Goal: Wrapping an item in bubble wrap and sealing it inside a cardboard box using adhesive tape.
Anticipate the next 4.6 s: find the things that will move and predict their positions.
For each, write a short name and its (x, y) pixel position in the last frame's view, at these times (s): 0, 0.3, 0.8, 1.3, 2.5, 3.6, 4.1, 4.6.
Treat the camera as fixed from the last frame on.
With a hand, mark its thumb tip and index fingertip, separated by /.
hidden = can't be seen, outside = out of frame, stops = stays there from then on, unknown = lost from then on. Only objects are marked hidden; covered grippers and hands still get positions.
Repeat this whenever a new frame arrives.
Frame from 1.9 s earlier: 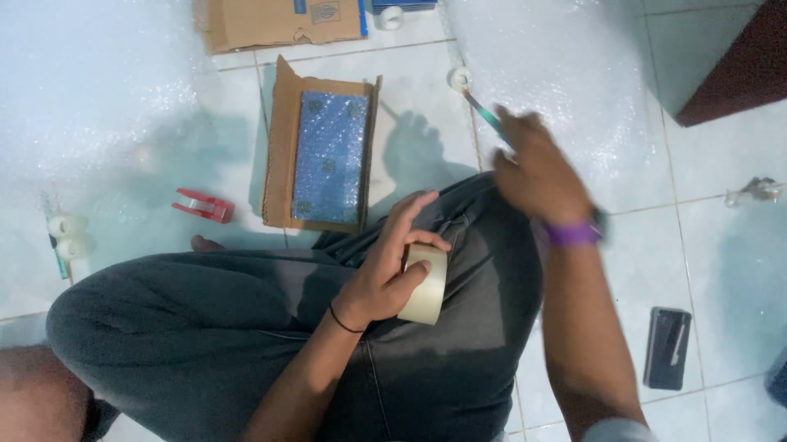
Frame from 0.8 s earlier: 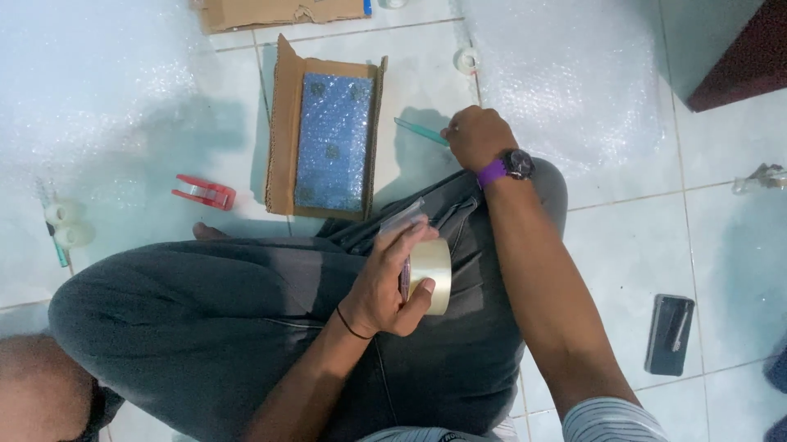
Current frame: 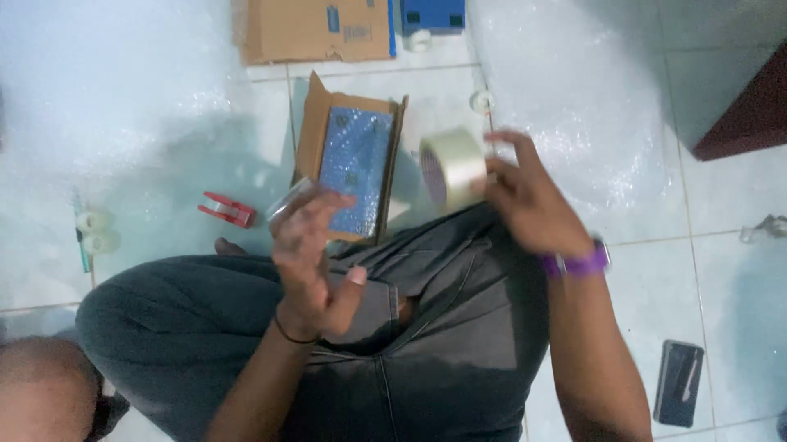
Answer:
roll of clear packing tape: (453, 169) (442, 118) (442, 120) (419, 129) stops
small cardboard box with blue bubble-wrapped item: (350, 163) (350, 163) (350, 163) (350, 163) (365, 163) (365, 165) (363, 175) (362, 167)
left hand: (367, 272)/(326, 218) (340, 251)/(278, 195) (353, 243)/(312, 187) (358, 245)/(316, 181) (379, 196)/(295, 160) (370, 189)/(340, 174) (366, 190)/(335, 178) (368, 187)/(329, 179)
right hand: (481, 192)/(485, 137) (458, 124)/(465, 97) (459, 129)/(465, 102) (441, 125)/(436, 113) (376, 93)/(399, 113) (292, 87)/(317, 112) (264, 115)/(282, 134) (350, 141)/(364, 154)

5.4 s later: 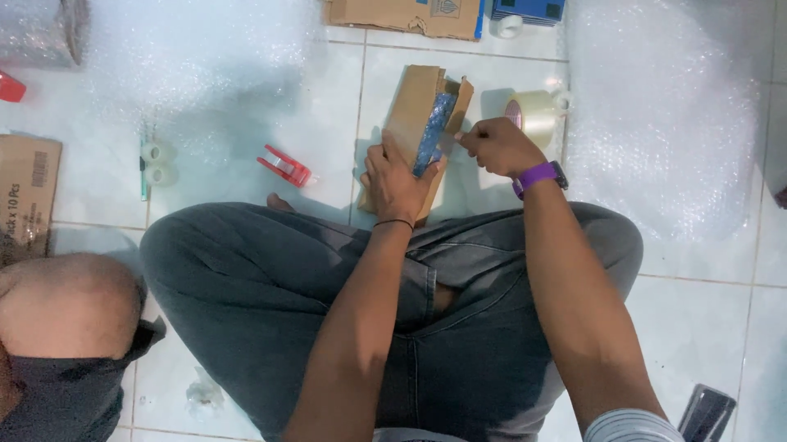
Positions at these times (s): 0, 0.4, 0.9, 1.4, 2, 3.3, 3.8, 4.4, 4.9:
small cardboard box with blue bubble-wrapped item: (417, 141) (416, 142) (417, 140) (422, 136) (422, 141) (431, 139) (427, 133) (438, 118) (429, 117)
left hand: (440, 165)/(385, 131) (439, 165)/(392, 126) (437, 163)/(398, 132) (438, 162)/(396, 129) (434, 161)/(397, 133) (440, 180)/(396, 130) (443, 170)/(395, 127) (416, 126)/(386, 105) (398, 116)/(400, 123)
right hand: (461, 136)/(471, 154) (463, 142)/(473, 160) (468, 150)/(478, 163) (468, 150)/(478, 159) (465, 153)/(470, 164) (461, 154)/(464, 155) (428, 155)/(442, 141) (444, 123)/(441, 124) (442, 106)/(447, 106)

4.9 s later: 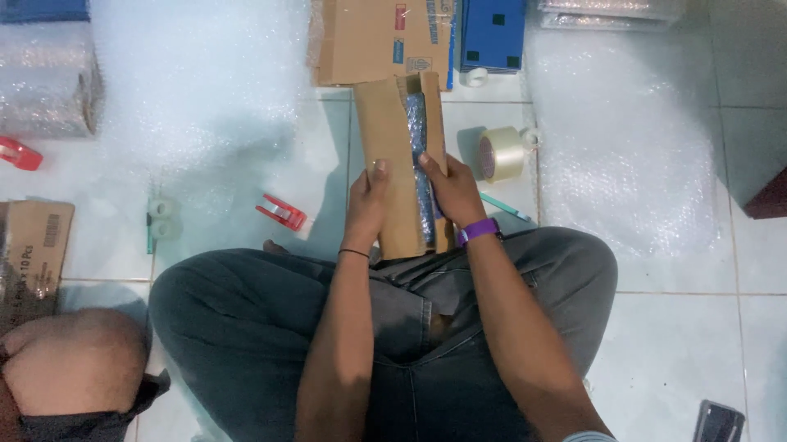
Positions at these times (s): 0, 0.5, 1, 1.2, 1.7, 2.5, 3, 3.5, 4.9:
roll of clear packing tape: (502, 153) (502, 153) (502, 153) (502, 153) (502, 153) (502, 153) (498, 154) (479, 138) (413, 157)
small cardboard box with blue bubble-wrapped item: (403, 166) (389, 178) (381, 201) (385, 200) (398, 188) (392, 191) stops
left hand: (383, 165)/(387, 170) (375, 175)/(380, 179) (384, 213)/(389, 212) (373, 233)/(365, 229) (374, 203)/(373, 157) (385, 184)/(370, 149) (388, 163)/(369, 128) (410, 178)/(388, 130) (436, 199)/(397, 121)
right hand: (420, 154)/(427, 153) (423, 157)/(435, 130) (443, 167)/(454, 159) (445, 173)/(452, 162) (415, 211)/(422, 169) (406, 199)/(413, 168) (497, 164)/(545, 134) (469, 167)/(498, 139) (443, 187)/(451, 163)

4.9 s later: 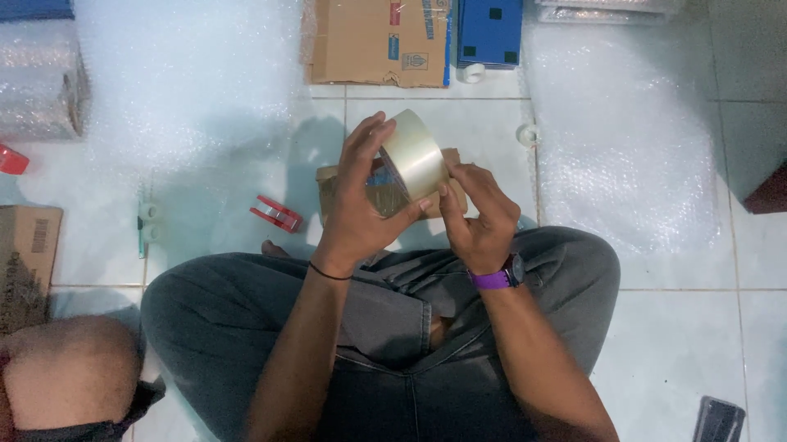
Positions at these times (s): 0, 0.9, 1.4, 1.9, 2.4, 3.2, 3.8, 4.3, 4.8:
roll of clear packing tape: (411, 156) (408, 159) (416, 174) (416, 176) (417, 176) (418, 176) (426, 171) (429, 185) (427, 203)
left hand: (435, 198)/(393, 119) (431, 203)/(393, 122) (437, 217)/(421, 140) (434, 215)/(416, 140) (433, 214)/(415, 140) (433, 210)/(413, 138) (415, 186)/(421, 175) (417, 195)/(412, 194) (411, 200)/(409, 200)
right hand: (441, 186)/(449, 161) (438, 185)/(440, 168) (448, 194)/(426, 176) (449, 197)/(424, 176) (447, 184)/(427, 174) (448, 180)/(431, 168) (432, 202)/(421, 168) (428, 213)/(426, 188) (434, 217)/(428, 194)

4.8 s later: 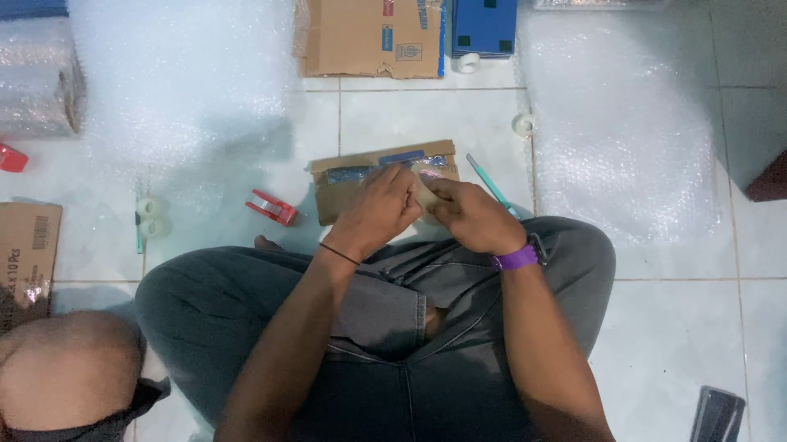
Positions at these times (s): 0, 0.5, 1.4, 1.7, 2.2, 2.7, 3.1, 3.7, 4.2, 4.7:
roll of clear packing tape: (429, 194) (433, 197) (448, 201) (465, 173) (470, 164) (493, 152) (492, 149) (501, 159) (504, 152) (500, 158)
left hand: (412, 191)/(410, 191) (420, 191)/(424, 179) (320, 164)/(324, 159) (325, 170)/(327, 170) (283, 156)/(280, 154) (283, 186)/(285, 177) (287, 189)/(287, 181) (290, 167)/(286, 168) (312, 170)/(291, 183) (322, 177)/(285, 181)
right hand: (435, 207)/(429, 184) (440, 201)/(431, 183) (432, 199)/(451, 198) (441, 171)/(457, 154) (459, 158)/(476, 164) (482, 154)/(500, 137) (471, 156)/(496, 144) (468, 150)/(496, 147) (472, 145)/(500, 132) (467, 146)/(496, 143)

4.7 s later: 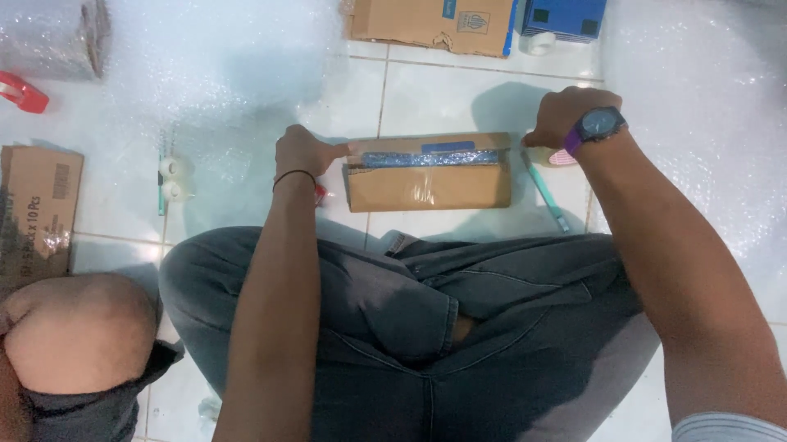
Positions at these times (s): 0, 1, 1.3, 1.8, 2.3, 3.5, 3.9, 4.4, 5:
roll of clear packing tape: (562, 152) (551, 157) (551, 157) (554, 158) (553, 159) (560, 151) (564, 149) (570, 147) (591, 189)
small cardboard box with blue bubble-wrapped item: (428, 173) (428, 173) (428, 173) (428, 173) (428, 173) (429, 178) (432, 180) (442, 197) (446, 203)
left hand: (355, 149)/(314, 147) (352, 157)/(317, 153) (345, 173)/(326, 174) (331, 176)/(305, 158) (349, 152)/(316, 114) (481, 212)/(473, 146) (494, 179)/(475, 131) (510, 157)/(481, 150) (493, 174)/(476, 170)
right hand: (526, 133)/(560, 133) (520, 139)/(558, 138) (521, 141)/(557, 139) (523, 140)/(559, 142) (523, 143)/(557, 144) (531, 144)/(566, 139) (532, 142)/(567, 134) (546, 154)/(569, 144) (565, 185)/(589, 176)

